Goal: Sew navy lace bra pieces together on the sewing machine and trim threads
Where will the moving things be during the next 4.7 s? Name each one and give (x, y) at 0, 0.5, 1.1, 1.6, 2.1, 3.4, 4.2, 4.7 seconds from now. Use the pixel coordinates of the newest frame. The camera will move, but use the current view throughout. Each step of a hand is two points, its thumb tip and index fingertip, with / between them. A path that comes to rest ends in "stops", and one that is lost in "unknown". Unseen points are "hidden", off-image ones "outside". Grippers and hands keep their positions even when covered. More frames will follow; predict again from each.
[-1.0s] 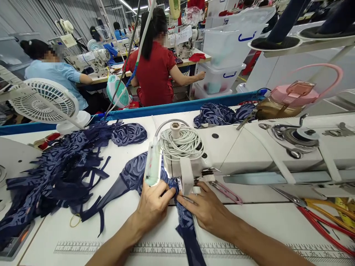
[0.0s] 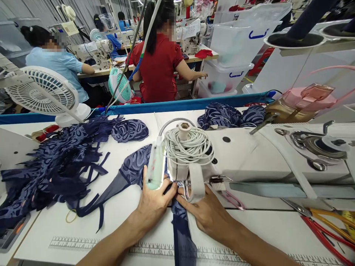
navy lace bra: (158, 183) (157, 180) (155, 181) (156, 182) (154, 180) (142, 168) (139, 171) (139, 170)
left hand: (167, 188)/(177, 185) (154, 188)/(167, 182) (168, 193)/(171, 193) (171, 199)/(178, 198) (168, 193)/(176, 192) (172, 188)/(177, 187) (169, 190)/(177, 189) (168, 188)/(176, 188)
right hand: (195, 203)/(175, 195) (182, 198)/(184, 206) (192, 217)/(172, 207) (194, 215)/(176, 213) (198, 215)/(176, 207) (197, 206)/(175, 196) (194, 208)/(175, 198) (195, 208)/(176, 197)

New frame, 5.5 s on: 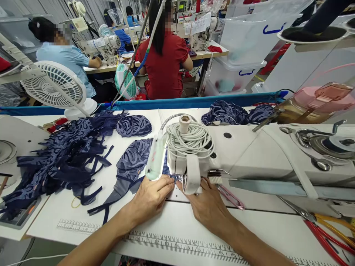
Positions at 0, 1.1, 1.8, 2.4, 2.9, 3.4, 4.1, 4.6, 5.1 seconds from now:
navy lace bra: (141, 163) (120, 193) (135, 209) (147, 194) (147, 187) (144, 178) (124, 240) (137, 221) (145, 179)
left hand: (164, 188)/(175, 186) (130, 212)/(144, 208) (155, 169)/(158, 171) (175, 189)/(173, 173) (174, 182)/(173, 171) (173, 172)/(172, 155) (127, 226)/(123, 195) (136, 216)/(144, 201) (155, 211)/(163, 195)
right hand: (194, 193)/(176, 181) (152, 208)/(129, 202) (167, 209)/(169, 201) (181, 205)/(175, 198) (182, 198)/(176, 188) (180, 202)/(174, 190) (159, 209)/(153, 212) (95, 198)/(88, 182) unknown

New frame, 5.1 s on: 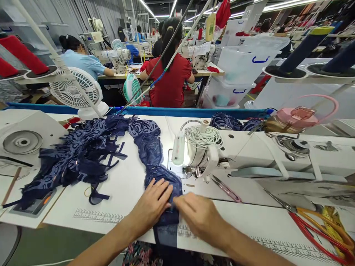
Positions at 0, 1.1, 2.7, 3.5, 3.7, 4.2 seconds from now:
navy lace bra: (158, 174) (165, 163) (167, 163) (154, 172) (142, 187) (149, 211)
left hand: (168, 201)/(175, 188) (181, 187)/(184, 179) (178, 176)/(183, 170) (147, 167)/(141, 171) (136, 172)/(133, 179) (149, 209)/(149, 209)

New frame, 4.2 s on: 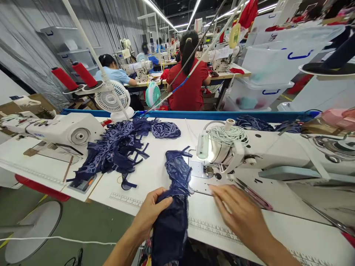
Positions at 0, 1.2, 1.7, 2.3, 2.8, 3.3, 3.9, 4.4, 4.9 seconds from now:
navy lace bra: (175, 199) (185, 199) (182, 194) (212, 193) (207, 193) (207, 196) (206, 195) (207, 194) (209, 192)
pink thread snips: (254, 196) (206, 204) (254, 192) hidden hidden (255, 183) stops
left hand: (175, 197)/(174, 199) (186, 198)/(184, 195) (175, 202)/(174, 199) (173, 194)/(186, 190) (207, 223)/(206, 194) (220, 235)/(215, 203) (217, 226)/(215, 201) (216, 224)/(216, 202) (203, 199)/(209, 192)
right hand: (219, 195)/(212, 188) (213, 210)/(220, 216) (257, 197)/(262, 197) (292, 222)/(263, 209) (219, 207)/(210, 192) (211, 185)/(208, 187) (203, 181)/(204, 184) (210, 181)/(209, 182) (214, 190)/(210, 191)

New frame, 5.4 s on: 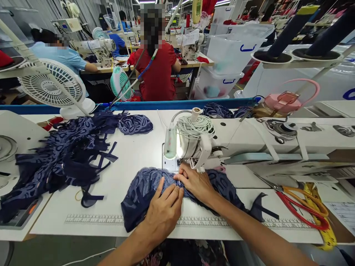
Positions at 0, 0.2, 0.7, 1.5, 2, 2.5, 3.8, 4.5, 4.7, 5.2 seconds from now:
left hand: (178, 198)/(186, 189) (179, 199)/(186, 189) (177, 192)/(182, 185) (173, 187)/(177, 180) (188, 205)/(188, 191) (180, 198)/(185, 187) (177, 180)/(177, 184) (166, 187)/(172, 183) (166, 187)/(174, 181) (190, 218)/(188, 197)
right hand: (176, 172)/(180, 174) (176, 171)/(180, 173) (188, 187)/(182, 185) (190, 185)/(179, 180) (180, 172)/(183, 174) (184, 174)/(183, 171) (185, 180)/(184, 182) (194, 189)/(185, 184) (194, 189)/(185, 184) (175, 176)/(180, 178)

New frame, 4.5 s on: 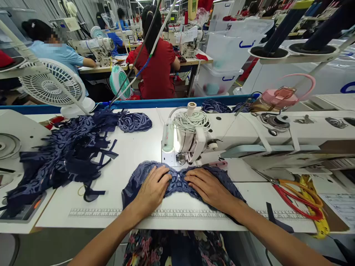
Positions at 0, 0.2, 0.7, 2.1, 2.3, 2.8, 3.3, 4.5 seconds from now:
navy lace bra: (179, 183) (178, 183) (179, 186) (179, 182) (173, 200) (167, 206) (166, 202) (148, 161)
left hand: (166, 182)/(171, 179) (165, 182)/(173, 176) (189, 211)/(187, 191) (169, 174)/(171, 175) (155, 178)/(162, 178) (155, 205)/(158, 200) (151, 190)/(157, 190) (170, 187)/(169, 177)
right hand: (192, 184)/(184, 179) (193, 183)/(184, 179) (174, 172)/(179, 174) (188, 185)/(188, 189) (185, 213)/(183, 215) (182, 193)/(176, 192) (175, 189)/(169, 192) unknown

